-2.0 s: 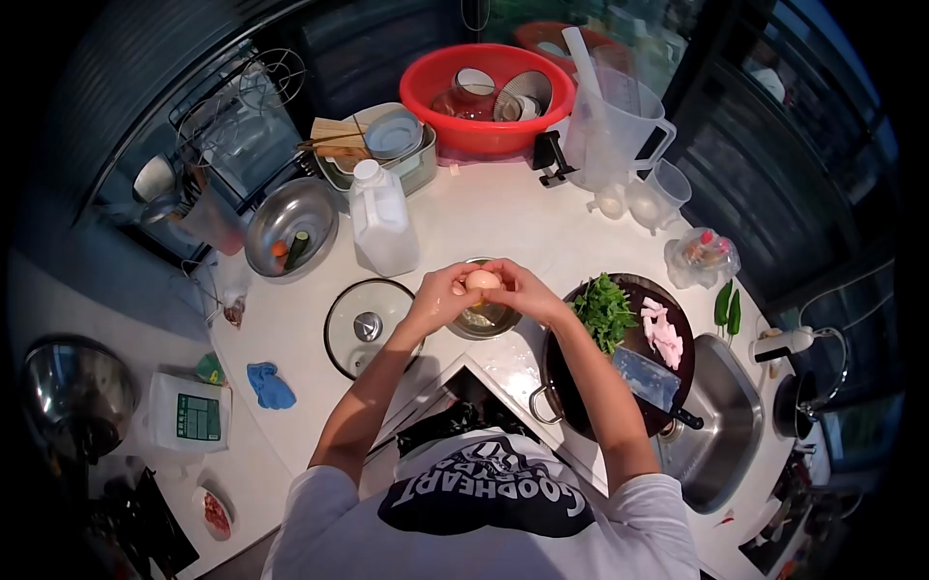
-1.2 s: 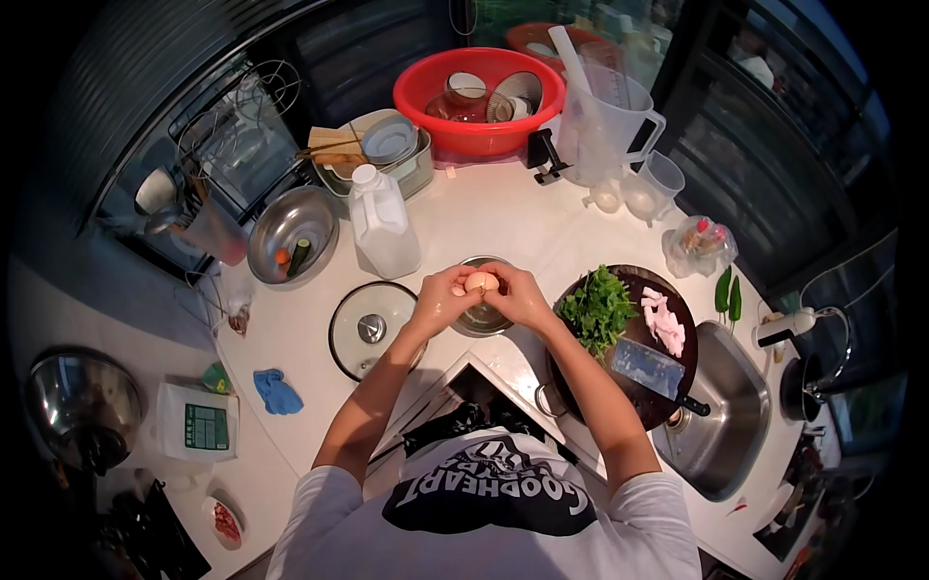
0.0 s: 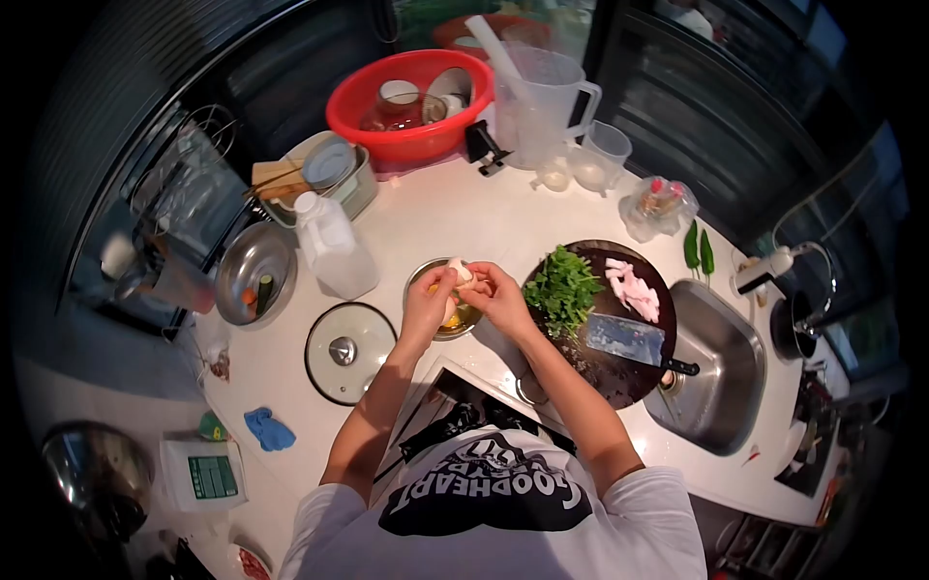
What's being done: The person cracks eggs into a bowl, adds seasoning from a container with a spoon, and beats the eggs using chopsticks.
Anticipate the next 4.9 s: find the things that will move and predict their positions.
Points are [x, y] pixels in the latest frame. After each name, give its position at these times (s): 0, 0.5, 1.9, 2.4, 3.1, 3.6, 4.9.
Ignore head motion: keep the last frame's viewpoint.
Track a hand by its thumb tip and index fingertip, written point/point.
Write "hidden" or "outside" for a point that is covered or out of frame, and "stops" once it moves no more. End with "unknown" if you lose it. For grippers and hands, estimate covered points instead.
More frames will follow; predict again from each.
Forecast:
brown egg: [460, 273] [652, 280] hidden hidden hidden hidden hidden
brown egg: hidden [515, 303] [474, 239] [439, 282] [443, 283] [461, 243] hidden
left hand: [452, 273]/[456, 271] [524, 263]/[532, 268] [397, 272]/[407, 262] [438, 296]/[438, 275] [435, 295]/[436, 278] [428, 281]/[427, 266] [417, 294]/[416, 286]
right hand: [462, 293]/[464, 269] [644, 293]/[659, 275] [479, 246]/[476, 229] [445, 291]/[439, 275] [457, 297]/[446, 273] [472, 265]/[463, 233] [665, 304]/[680, 292]

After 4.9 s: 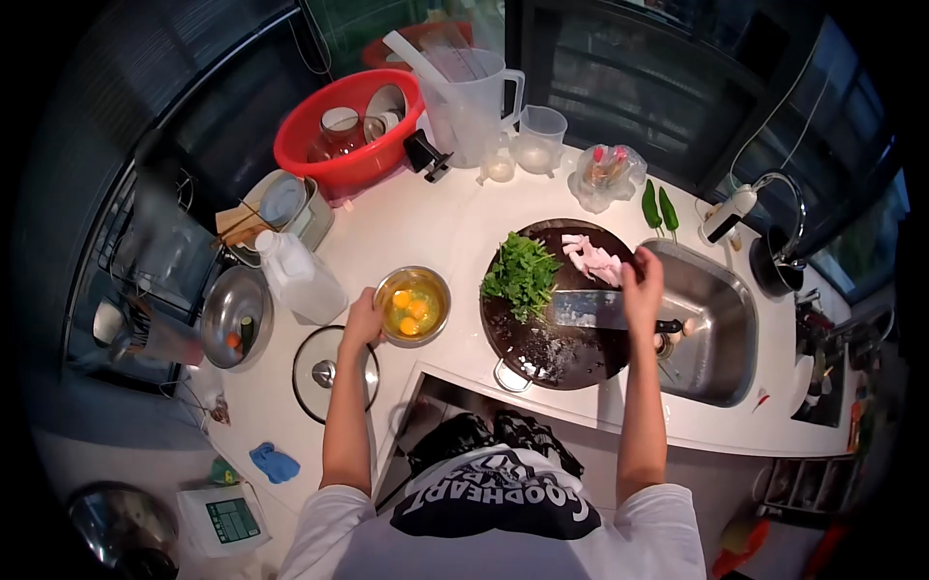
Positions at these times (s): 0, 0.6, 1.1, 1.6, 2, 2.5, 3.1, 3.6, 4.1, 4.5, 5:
small steel bowl: [411, 306] [501, 318] [753, 440] [813, 484] [842, 457] [856, 411] [858, 404] [860, 401] [855, 410] [850, 425] [806, 506]
pair of dark wooden chopsticks: hidden hidden hidden hidden hidden hidden hidden hidden [866, 417] [864, 418] [855, 465]
left hand: [381, 305]/[381, 298] [460, 320]/[460, 298] [742, 445]/[748, 410] [814, 479]/[820, 461] [846, 454]/[848, 439] [858, 416]/[858, 402] [861, 411]/[860, 397] [862, 409]/[861, 395] [855, 420]/[855, 406] [849, 438]/[849, 424] [802, 526]/[798, 520]
right hand: [626, 266]/[639, 250] [522, 391]/[556, 324] [742, 477]/[773, 454] [806, 510]/[819, 498] [841, 483]/[847, 475] [891, 384]/[892, 380] unknown

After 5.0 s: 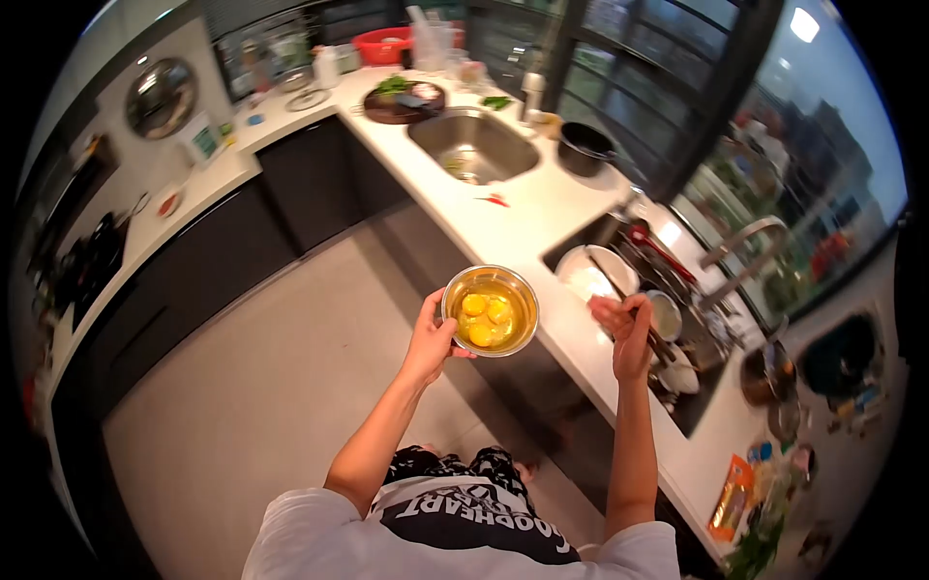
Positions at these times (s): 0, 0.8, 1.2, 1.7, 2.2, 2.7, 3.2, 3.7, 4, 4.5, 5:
small steel bowl: [489, 310] [214, 306] [173, 325] [124, 375] [99, 414] [76, 421] [60, 414] [51, 390] [50, 370] [56, 347] [63, 339]
pair of dark wooden chopsticks: [629, 306] [130, 215] [101, 239] [55, 316] [43, 361] hidden hidden hidden hidden hidden hidden
left hand: [457, 323]/[451, 291] [203, 333]/[190, 326] [166, 345]/[156, 349] [116, 391]/[112, 398] [91, 424]/[90, 433] [68, 428]/[68, 436] [55, 423]/[55, 426] [46, 398]/[46, 399] [45, 377]/[45, 378] [52, 354]/[52, 352] [58, 344]/[58, 340]
right hand: [647, 303]/[622, 307] [231, 248]/[230, 254] [171, 266]/[172, 272] [105, 324]/[108, 330] [73, 366]/[77, 371] [53, 381]/[55, 385] [45, 384]/[47, 388] [42, 365]/[43, 369] [44, 349]/[45, 352] [51, 334]/[52, 336] [55, 332]/[56, 333]

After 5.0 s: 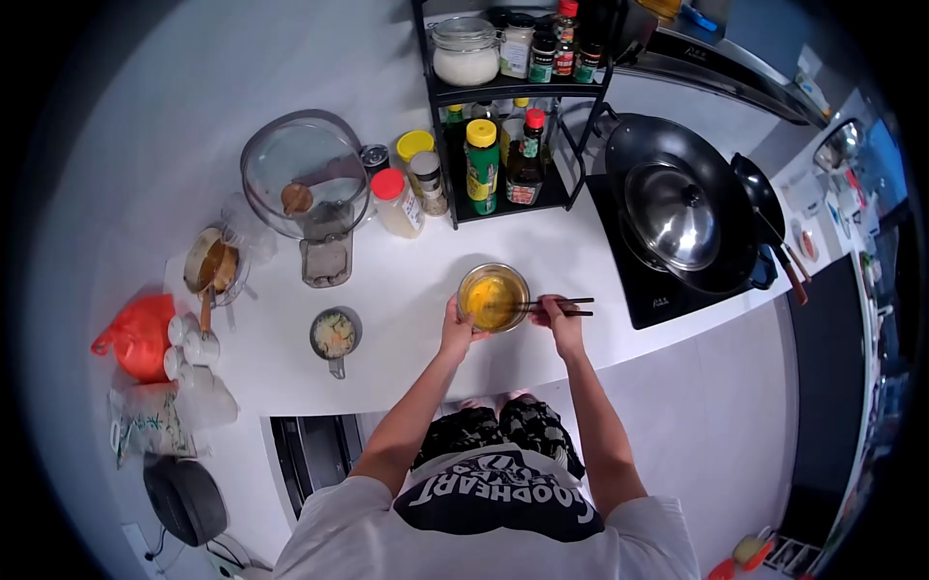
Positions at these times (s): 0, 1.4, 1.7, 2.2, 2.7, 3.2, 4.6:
small steel bowl: [492, 297] [510, 273] stops
pair of dark wooden chopsticks: [540, 306] [590, 255] [598, 261] [605, 269] stops
clear seasoning container with white flip lid: outside outside outside outside [512, 227] [496, 269] [480, 273]
left hand: [473, 312]/[461, 293] [483, 92]/[484, 88] outside outside [477, 235]/[482, 246] [477, 283]/[484, 288] [453, 280]/[459, 279]
right hand: [546, 298]/[539, 299] [541, 288]/[541, 275] [541, 295]/[545, 277] [548, 322]/[549, 307] [581, 254]/[581, 240] [513, 274]/[504, 262] [507, 281]/[511, 278]

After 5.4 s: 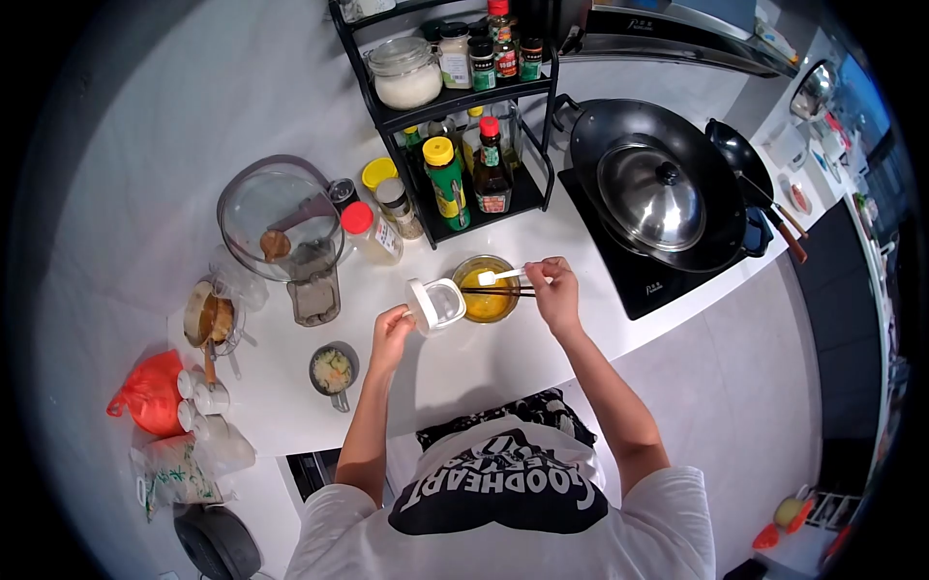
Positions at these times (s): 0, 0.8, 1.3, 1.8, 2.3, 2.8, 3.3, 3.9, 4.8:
pair of dark wooden chopsticks: [509, 291] [509, 291] [509, 291] [509, 291] [509, 291] [509, 291] [509, 291] [531, 237] [498, 294]
clear seasoning container with white flip lid: [438, 304] [458, 295] [463, 296] [432, 315] [432, 318] [455, 236] outside outside outside
small white plastic spoon: [501, 274] [488, 282] [480, 288] [496, 283] [491, 282] hidden hidden hidden hidden
left hand: [412, 320]/[415, 325] [428, 306]/[432, 312] [432, 304]/[440, 307] [406, 323]/[407, 332] [404, 329]/[407, 338] [406, 234]/[413, 243] outside outside [469, 313]/[455, 294]
right hand: [526, 268]/[526, 271] [470, 300]/[472, 297] [491, 276]/[486, 277] [513, 276]/[514, 274] [518, 273]/[515, 277] [518, 273]/[519, 264] [535, 314]/[542, 311] [542, 285]/[535, 289] [540, 294]/[533, 298]

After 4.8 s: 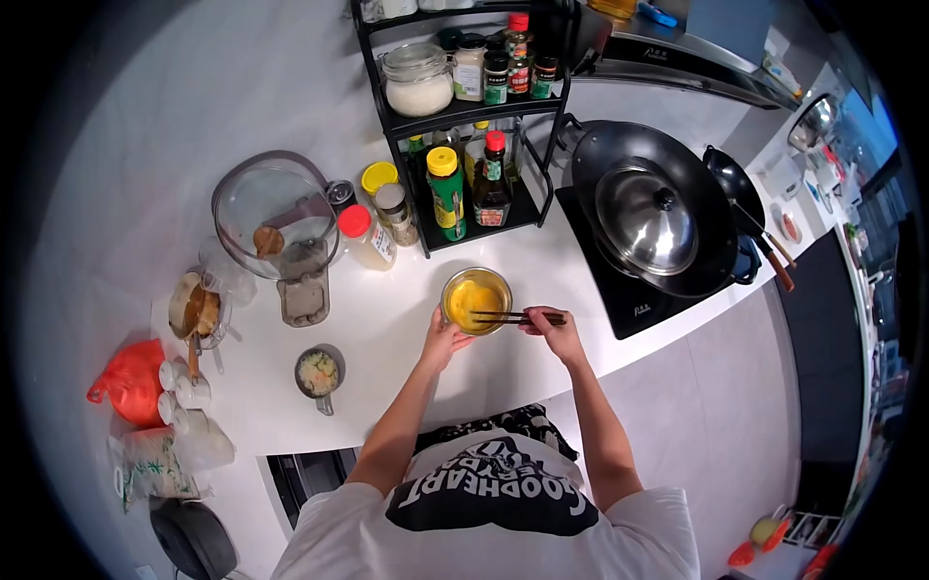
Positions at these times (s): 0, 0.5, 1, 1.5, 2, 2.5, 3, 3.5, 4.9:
small steel bowl: [476, 300] [485, 318] [578, 351] [629, 379] [712, 391] [780, 382] [795, 363] [830, 349] [872, 367]
pair of dark wooden chopsticks: [517, 318] [544, 331] [633, 371] [682, 401] [738, 415] [787, 403] [797, 384] [833, 369] [875, 383]
left hand: [460, 324]/[446, 304] [465, 337]/[456, 315] [543, 367]/[541, 335] [595, 394]/[585, 366] [679, 403]/[673, 372] [763, 381]/[766, 366] [782, 361]/[784, 350] [818, 346]/[818, 338] [869, 362]/[868, 360]
right hand: [533, 310]/[525, 313] [563, 324]/[552, 325] [658, 377]/[646, 375] [693, 391]/[681, 393] [751, 408]/[740, 409] [787, 395]/[784, 395] [796, 374]/[789, 371] [832, 361]/[828, 358] [874, 378]/[872, 379]

